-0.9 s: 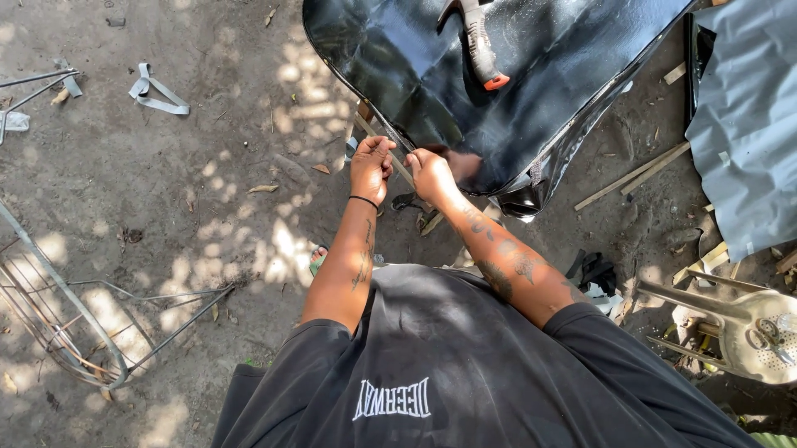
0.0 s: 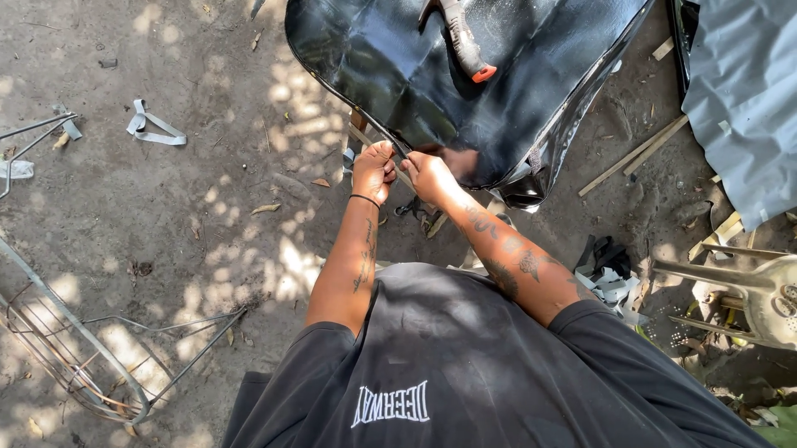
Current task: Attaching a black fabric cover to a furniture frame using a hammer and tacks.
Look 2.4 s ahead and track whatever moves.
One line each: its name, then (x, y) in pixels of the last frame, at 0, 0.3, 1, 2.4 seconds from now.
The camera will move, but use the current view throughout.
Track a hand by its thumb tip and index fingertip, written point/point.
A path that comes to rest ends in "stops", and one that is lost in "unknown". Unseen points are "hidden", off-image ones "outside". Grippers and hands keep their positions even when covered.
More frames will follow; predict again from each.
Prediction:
claw hammer with orange-tipped handle: (460, 30) (460, 30) (460, 30) (442, 50)
left hand: (389, 143)/(389, 149) (393, 139)/(391, 148) (396, 139)/(391, 151) (455, 74)/(449, 95)
right hand: (404, 160)/(408, 169) (410, 167)/(415, 176) (450, 196)/(457, 209) (454, 197)/(462, 214)

